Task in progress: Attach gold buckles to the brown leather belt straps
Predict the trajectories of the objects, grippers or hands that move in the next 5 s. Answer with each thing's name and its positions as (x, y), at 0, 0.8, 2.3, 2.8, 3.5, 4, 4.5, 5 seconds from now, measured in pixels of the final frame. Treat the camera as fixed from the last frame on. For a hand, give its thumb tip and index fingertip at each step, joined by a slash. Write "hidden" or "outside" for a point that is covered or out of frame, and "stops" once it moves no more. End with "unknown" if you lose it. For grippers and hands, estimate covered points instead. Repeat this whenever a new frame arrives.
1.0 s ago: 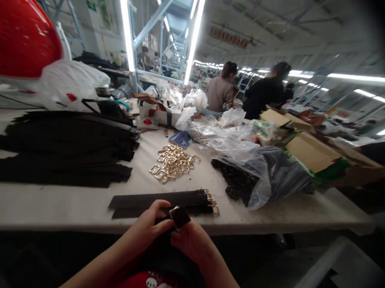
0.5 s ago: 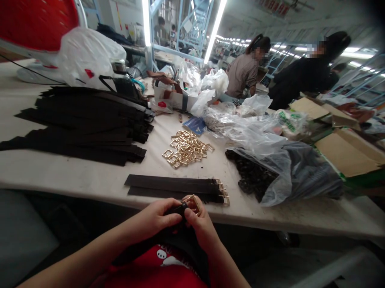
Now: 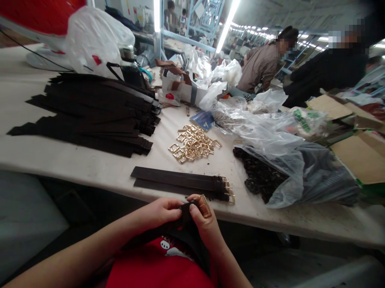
brown belt strap with gold buckle: (165, 228) (169, 227) hidden (183, 171) (168, 171) stops
brown leather belt strap: hidden hidden (90, 142) (135, 175) (175, 188) (185, 183) (179, 193) (175, 197)
small dark keeper loop: hidden hidden hidden hidden (245, 161) (220, 171) (208, 178) (200, 181)
left hand: (187, 215)/(187, 219) (188, 219)/(195, 208) (114, 152)/(113, 151) (147, 170)/(149, 170) (186, 181)/(180, 189) (197, 175)/(191, 180) (191, 184)/(187, 187) (190, 184)/(187, 190)

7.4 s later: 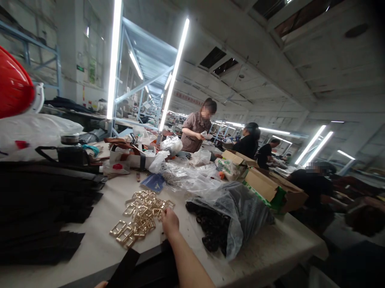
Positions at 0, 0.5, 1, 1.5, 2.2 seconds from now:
brown leather belt strap: hidden (138, 275) outside outside outside
gold buckle: (165, 210) (151, 255) (140, 276) outside outside
right hand: (164, 212)/(163, 213) (157, 239)/(151, 241) (149, 265)/(144, 263) (150, 274)/(144, 277) outside

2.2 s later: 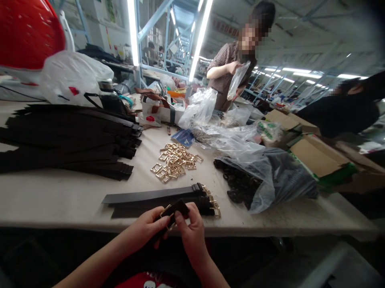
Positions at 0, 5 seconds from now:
brown leather belt strap: (153, 236) (168, 236)
gold buckle: (168, 218) (188, 220)
right hand: (178, 212)/(177, 215) (176, 223)/(174, 221)

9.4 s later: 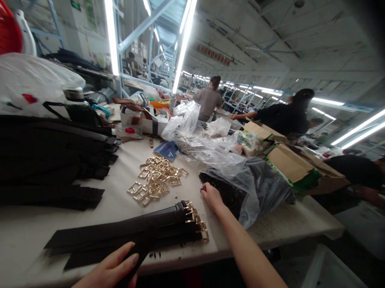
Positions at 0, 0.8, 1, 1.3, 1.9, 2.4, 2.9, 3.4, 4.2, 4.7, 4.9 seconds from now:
brown leather belt strap: (131, 260) (126, 275) (125, 287) outside (126, 272) (119, 239) (117, 247) outside outside outside outside
gold buckle: hidden hidden hidden hidden hidden (170, 182) (161, 198) (146, 249) (144, 282) (149, 281) (157, 262)
small dark keeper loop: (203, 187) (162, 226) (159, 236) (154, 238) (159, 227) hidden hidden hidden hidden hidden hidden
left hand: (143, 252)/(138, 250) (148, 252)/(143, 265) (149, 258)/(149, 268) (146, 265)/(145, 273) (146, 257)/(150, 243) (135, 218)/(134, 232) (138, 224)/(137, 235) (151, 262)/(151, 262) (153, 279)/outside outside (167, 273)/(161, 276)
right hand: (203, 191)/(203, 189) (164, 227)/(164, 220) (161, 234)/(160, 225) (158, 235)/(155, 226) (155, 228)/(153, 232) (172, 183)/(172, 177) (163, 190)/(159, 186) (145, 251)/(147, 235) (155, 267)/(156, 264) (161, 272)/(164, 269) (166, 270)/(161, 273)

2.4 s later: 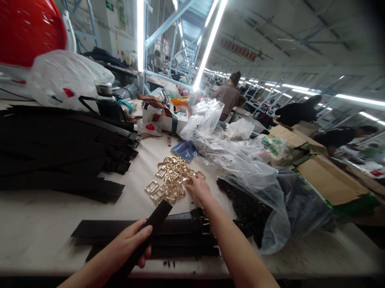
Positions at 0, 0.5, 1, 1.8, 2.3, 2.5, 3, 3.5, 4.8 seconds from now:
brown leather belt strap: (140, 242) (138, 251) outside outside outside outside (166, 279) (164, 267) hidden
gold buckle: (188, 183) (182, 203) (167, 262) outside outside (177, 276) (175, 273) (178, 251) hidden
small dark keeper loop: hidden hidden hidden hidden hidden hidden (235, 219) (204, 243) hidden
left hand: (156, 223)/(153, 235) (159, 231)/(157, 240) (174, 281)/(172, 277) outside outside outside (185, 275)/(181, 266) (184, 254)/(181, 252) unknown
right hand: (190, 185)/(190, 178) (185, 195)/(179, 189) (167, 265)/(167, 242) (175, 283)/(175, 278) outside/(183, 284) outside (237, 222)/(235, 221) (208, 237)/(203, 239) unknown

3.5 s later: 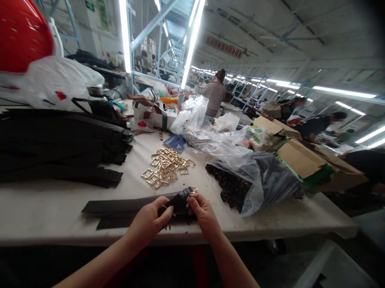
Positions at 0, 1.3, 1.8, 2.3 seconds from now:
brown leather belt strap: (158, 220) hidden hidden (160, 247)
gold buckle: (168, 210) hidden hidden (179, 230)

